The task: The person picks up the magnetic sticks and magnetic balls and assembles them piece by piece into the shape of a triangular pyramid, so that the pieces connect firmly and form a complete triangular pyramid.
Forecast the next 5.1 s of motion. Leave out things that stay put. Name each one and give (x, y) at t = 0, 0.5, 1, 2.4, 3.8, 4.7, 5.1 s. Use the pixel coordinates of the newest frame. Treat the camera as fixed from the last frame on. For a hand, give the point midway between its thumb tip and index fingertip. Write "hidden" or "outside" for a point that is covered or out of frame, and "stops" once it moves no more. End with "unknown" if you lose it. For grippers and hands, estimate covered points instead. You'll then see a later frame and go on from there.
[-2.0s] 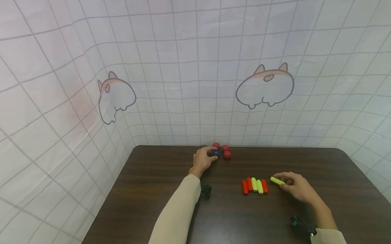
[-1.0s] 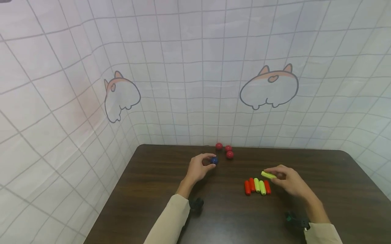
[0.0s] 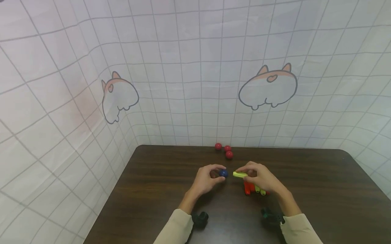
blue magnetic ball: (224, 174) (224, 175) (223, 177) (210, 178) stops
yellow magnetic stick: (240, 175) (236, 176) (234, 178) (221, 178) stops
red magnetic ball: (229, 155) (229, 155) (229, 155) (229, 155) (229, 154) (233, 161) (236, 164)
left hand: (224, 171) (224, 173) (224, 175) (214, 176) stops
right hand: (238, 173) (234, 176) (233, 176) (238, 171) (226, 152) (229, 160) (231, 164)

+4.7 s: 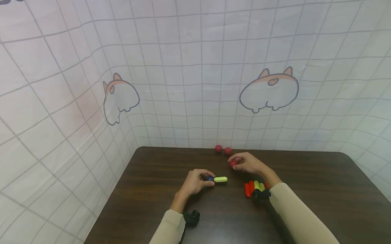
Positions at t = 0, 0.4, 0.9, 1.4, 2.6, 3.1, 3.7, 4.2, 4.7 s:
blue magnetic ball: (210, 179) (210, 179) (209, 179) (209, 179) (210, 182) (211, 191) stops
red magnetic ball: (233, 163) (236, 167) (234, 173) (230, 175) (229, 174) (223, 174) (220, 174) stops
right hand: (229, 163) (232, 166) (229, 171) (226, 172) (227, 172) (225, 172) (240, 164) (261, 172) (263, 181)

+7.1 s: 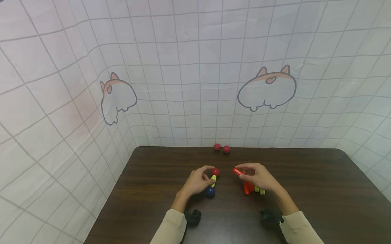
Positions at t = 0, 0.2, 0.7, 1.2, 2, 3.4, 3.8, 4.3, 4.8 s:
blue magnetic ball: (210, 192) (210, 192) (210, 192) (211, 193) (213, 193) (224, 192) stops
red magnetic ball: (216, 172) (216, 172) (215, 171) (214, 171) (211, 172) (208, 175) stops
red magnetic stick: (239, 173) (233, 173) (223, 175) (222, 176) stops
right hand: (235, 171) (229, 170) (221, 173) (220, 174) (219, 174) (220, 168) (226, 153) (223, 149) (224, 153)

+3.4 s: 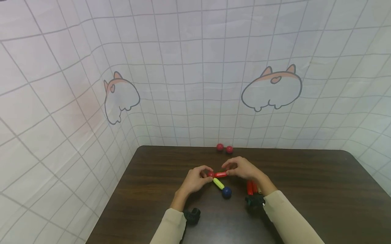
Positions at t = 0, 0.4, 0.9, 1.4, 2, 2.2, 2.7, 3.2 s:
red magnetic ball: (230, 149) (230, 149) (229, 149) (231, 153) (237, 159) (237, 160) (237, 159) (235, 164)
right hand: (223, 168) (229, 154) (226, 149) (227, 153) (233, 158) (233, 159) (232, 159) (231, 164)

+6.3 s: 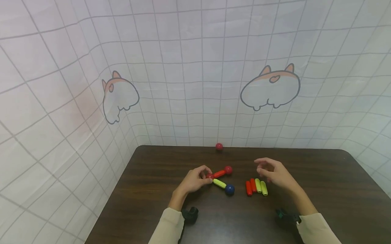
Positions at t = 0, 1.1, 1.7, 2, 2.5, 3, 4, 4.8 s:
yellow magnetic stick: (264, 188) (267, 184) (267, 180) (266, 177) (257, 175) (246, 172) (231, 176) (230, 176)
right hand: (253, 165) (260, 178) (261, 175) (260, 172) (253, 171) (242, 169) (228, 171) (227, 171)

